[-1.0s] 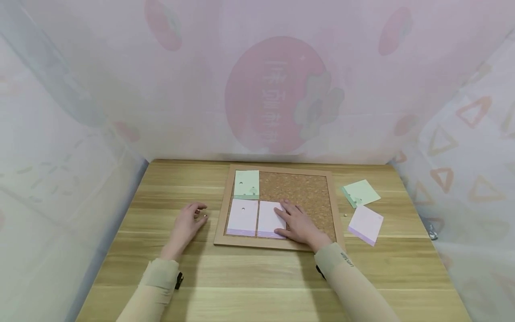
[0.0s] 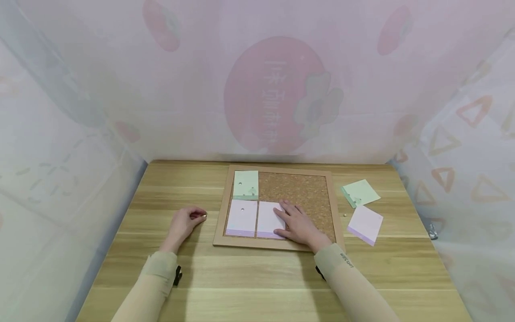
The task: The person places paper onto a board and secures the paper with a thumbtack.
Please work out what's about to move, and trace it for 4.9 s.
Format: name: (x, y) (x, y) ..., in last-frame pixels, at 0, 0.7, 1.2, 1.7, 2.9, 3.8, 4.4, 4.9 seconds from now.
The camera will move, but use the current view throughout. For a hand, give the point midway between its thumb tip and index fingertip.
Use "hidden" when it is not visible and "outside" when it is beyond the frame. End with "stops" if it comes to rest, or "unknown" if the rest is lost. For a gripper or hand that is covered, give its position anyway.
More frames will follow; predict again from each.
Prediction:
metal thumbtack: (204, 216) hidden hidden hidden hidden hidden hidden (217, 213)
left hand: (199, 215) (200, 217) (200, 216) (202, 216) (200, 215) (203, 215) (203, 212) (210, 211)

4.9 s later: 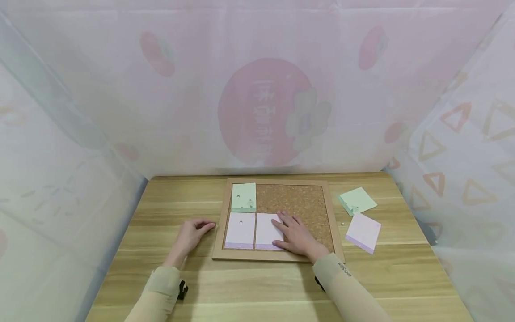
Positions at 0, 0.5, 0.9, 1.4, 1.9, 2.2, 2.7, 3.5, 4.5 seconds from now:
metal thumbtack: (216, 224) (228, 223) (237, 224) (250, 228) (261, 227) (264, 226) (267, 226) hidden hidden
left hand: (209, 223) (221, 222) (231, 223) (243, 227) (254, 226) (258, 225) (261, 225) stops

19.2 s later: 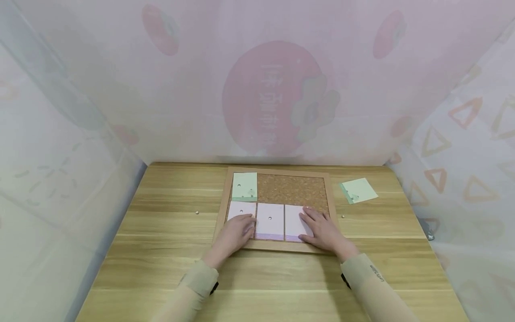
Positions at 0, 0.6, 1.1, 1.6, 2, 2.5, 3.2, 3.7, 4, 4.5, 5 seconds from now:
left hand: (248, 223) (205, 212) (190, 210) (192, 211) (192, 211) (197, 217) stops

